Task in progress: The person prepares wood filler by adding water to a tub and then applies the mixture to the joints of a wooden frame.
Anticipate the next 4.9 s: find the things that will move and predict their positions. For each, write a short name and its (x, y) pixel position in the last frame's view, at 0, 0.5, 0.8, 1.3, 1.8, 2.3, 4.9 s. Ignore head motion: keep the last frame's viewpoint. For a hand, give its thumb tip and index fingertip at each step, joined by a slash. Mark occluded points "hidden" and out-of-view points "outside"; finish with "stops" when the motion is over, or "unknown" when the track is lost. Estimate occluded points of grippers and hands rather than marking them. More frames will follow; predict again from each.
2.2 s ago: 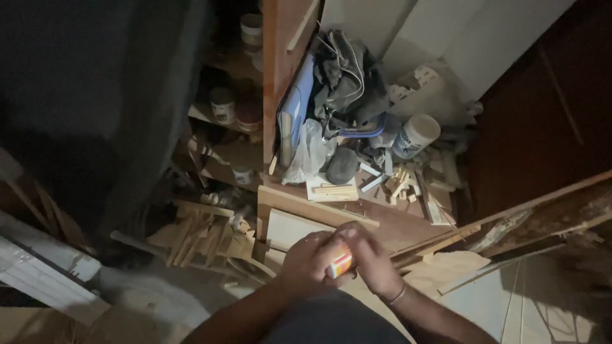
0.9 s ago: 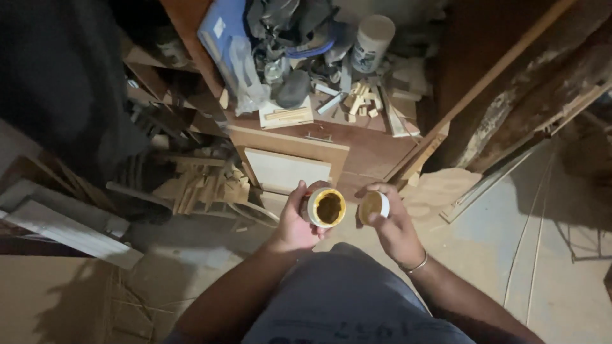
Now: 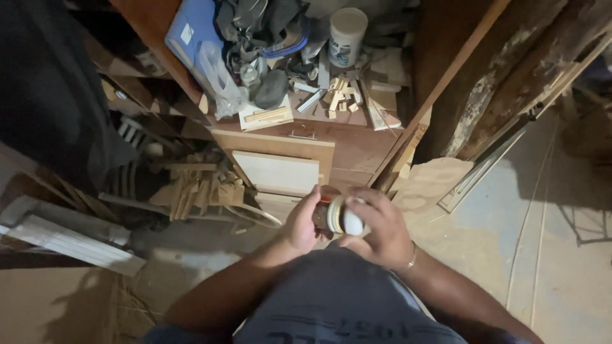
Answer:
small jar with orange-red label: (328, 215) (294, 192) (192, 155) (158, 119) (125, 68) (165, 122) hidden
white lid of orange-label jar: (352, 220) (316, 191) (209, 153) (161, 112) (126, 55) (195, 112) hidden
left hand: (318, 188)/(344, 204) (268, 177)/(293, 180) (173, 150)/(215, 141) (158, 110)/(178, 110) (133, 79)/(138, 52) (162, 138)/(148, 100) outside
right hand: (334, 244)/(346, 198) (309, 217)/(311, 182) (205, 163)/(211, 138) (150, 119)/(165, 98) (167, 138)/(175, 100) (188, 111)/(194, 100) unknown

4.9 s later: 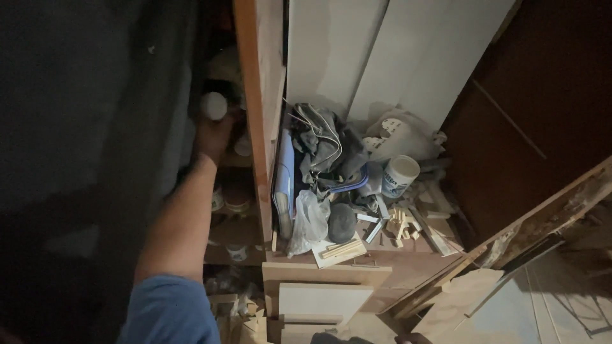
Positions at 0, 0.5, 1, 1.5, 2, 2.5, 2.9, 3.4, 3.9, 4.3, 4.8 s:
cream wood filler jar with purple label: (214, 114) (299, 286) outside outside outside outside outside outside outside hidden hidden
white lid of cream filler jar: (213, 105) (306, 278) outside outside outside outside outside hidden hidden hidden hidden
left hand: (232, 114)/(222, 105) (323, 297)/(298, 261) outside outside outside outside outside outside unknown

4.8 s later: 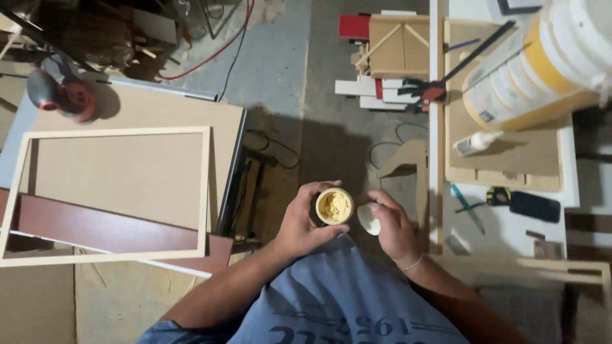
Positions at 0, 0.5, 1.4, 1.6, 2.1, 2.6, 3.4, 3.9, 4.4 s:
cream wood filler jar with purple label: (334, 206) (321, 115) (251, 14) outside outside outside (219, 112) (210, 9) outside
white lid of cream filler jar: (369, 219) (340, 140) (265, 4) outside outside outside (182, 95) (158, 86) hidden
left hand: (350, 231)/(327, 191) (324, 131)/(307, 80) outside outside outside outside (225, 95)/(216, 112) unknown
right hand: (375, 200)/(360, 195) (349, 123)/(318, 111) outside/(231, 23) outside outside outside (192, 99)/(180, 94) (200, 79)/(188, 82) outside

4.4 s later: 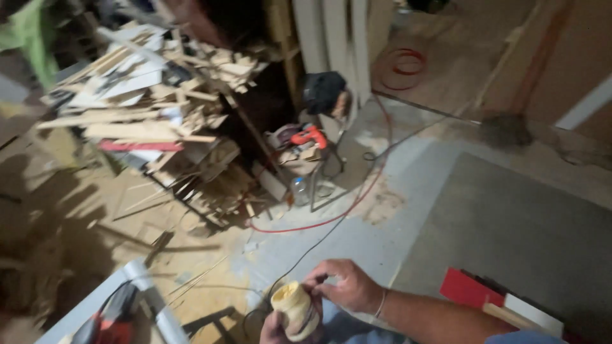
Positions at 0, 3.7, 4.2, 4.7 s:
right hand: (310, 286)/(309, 281) outside outside outside

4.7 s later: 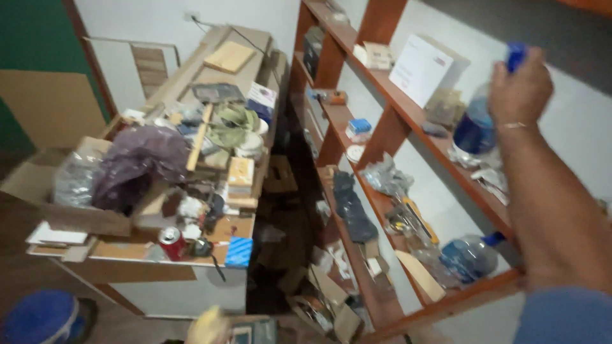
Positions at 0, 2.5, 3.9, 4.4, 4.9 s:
cream wood filler jar with purple label: hidden (294, 299) (280, 281) (273, 284) (246, 281)
clear water bottle with blue label: (481, 122) outside outside outside (300, 328)
blue bottle cap: (516, 55) hidden hidden (466, 146) hidden
right hand: (516, 57)/(554, 48) outside unknown

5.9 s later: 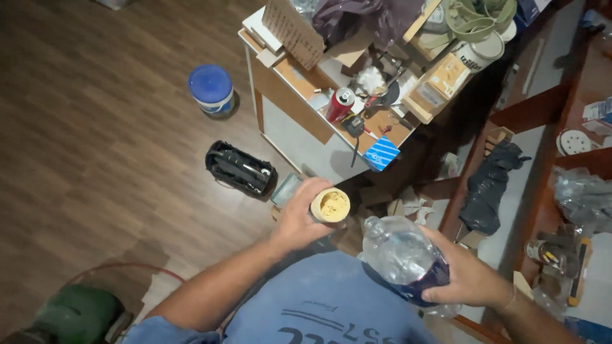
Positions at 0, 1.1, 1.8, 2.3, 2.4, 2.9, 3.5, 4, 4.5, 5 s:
cream wood filler jar with purple label: (331, 206) (324, 208) (327, 209) (328, 209) (328, 209) (330, 210) (335, 212) (337, 213) (338, 212) (337, 186)
clear water bottle with blue label: (409, 263) (405, 247) (406, 246) (409, 247) (410, 247) (413, 249) (417, 251) (421, 251) (421, 251) (387, 239)
left hand: (344, 226)/(332, 186) (328, 225)/(318, 187) (332, 226)/(319, 188) (332, 227)/(320, 188) (334, 226)/(321, 188) (338, 227)/(322, 189) (343, 229)/(329, 191) (346, 230)/(331, 190) (347, 230)/(331, 191) (352, 207)/(335, 171)
right hand: (420, 294)/(414, 225) (413, 278)/(406, 206) (413, 277)/(406, 204) (415, 278)/(408, 205) (415, 277)/(410, 205) (418, 281)/(412, 208) (423, 282)/(417, 208) (426, 284)/(420, 208) (427, 285)/(420, 210) (385, 250)/(378, 211)

